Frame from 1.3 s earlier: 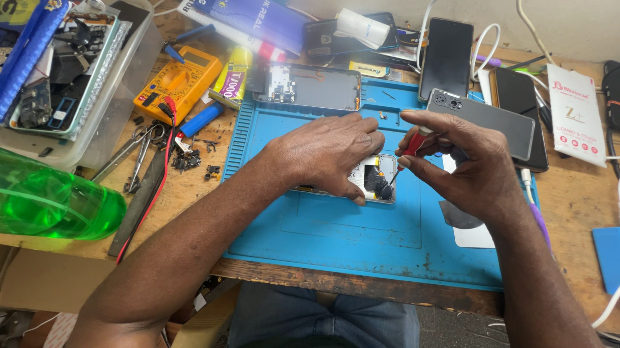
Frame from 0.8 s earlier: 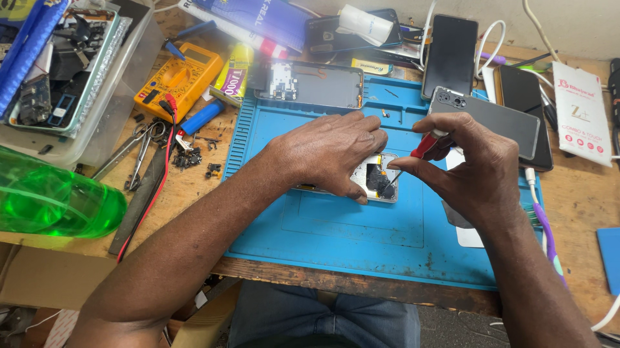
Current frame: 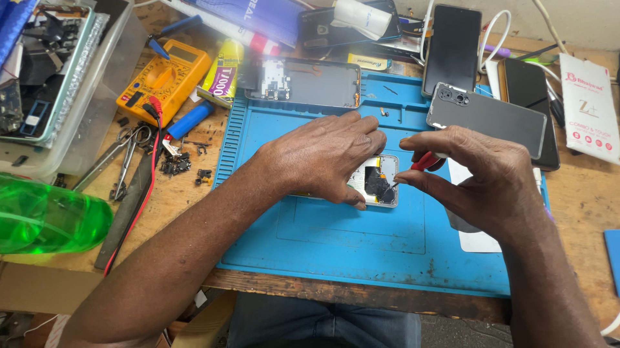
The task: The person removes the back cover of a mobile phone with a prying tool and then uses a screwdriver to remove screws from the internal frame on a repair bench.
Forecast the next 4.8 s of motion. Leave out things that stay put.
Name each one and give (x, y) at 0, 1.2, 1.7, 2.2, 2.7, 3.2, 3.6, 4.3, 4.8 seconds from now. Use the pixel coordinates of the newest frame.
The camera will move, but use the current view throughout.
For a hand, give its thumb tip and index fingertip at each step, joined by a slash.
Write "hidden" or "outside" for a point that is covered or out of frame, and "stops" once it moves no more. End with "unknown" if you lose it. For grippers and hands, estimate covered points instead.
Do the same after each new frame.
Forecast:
red-handled precision screwdriver: (421, 163) (420, 164) (415, 170) (421, 173) (420, 174) (421, 168) (432, 157) (428, 165) (410, 176)
left hand: (356, 219)/(368, 159) (404, 175)/(438, 127) (412, 189)/(428, 130) (411, 185)/(441, 121) (420, 207)/(438, 137) (387, 168)/(397, 152) (392, 199)/(390, 186) (328, 122)/(321, 124) (350, 222)/(368, 157)
right hand: (402, 182)/(408, 145) (418, 187)/(415, 131) (415, 196)/(411, 151) (424, 195)/(418, 152) (421, 195)/(412, 149) (412, 196)/(406, 143) (428, 177)/(432, 117) (420, 180)/(426, 124) (393, 197)/(393, 152)

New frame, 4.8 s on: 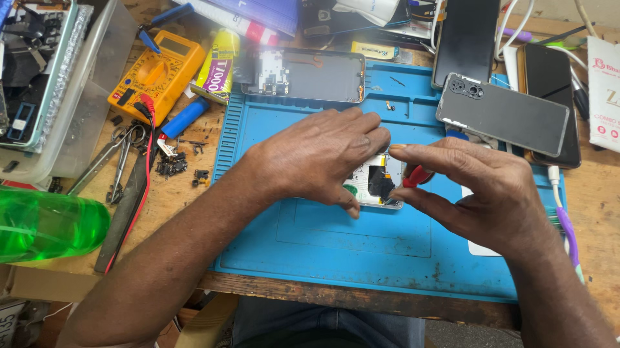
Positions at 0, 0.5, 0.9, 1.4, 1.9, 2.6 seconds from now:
red-handled precision screwdriver: (415, 177) (413, 192) (412, 189) (410, 184) (412, 191) (411, 186)
left hand: (351, 223)/(371, 154) (377, 217)/(418, 151) (402, 211)/(447, 140) (403, 213)/(444, 144) (402, 210)/(447, 138) (382, 196)/(397, 173)
right hand: (397, 199)/(395, 152) (412, 207)/(397, 167) (413, 213)/(402, 170) (412, 204)/(405, 166) (421, 206)/(411, 176) (411, 211)/(394, 160)

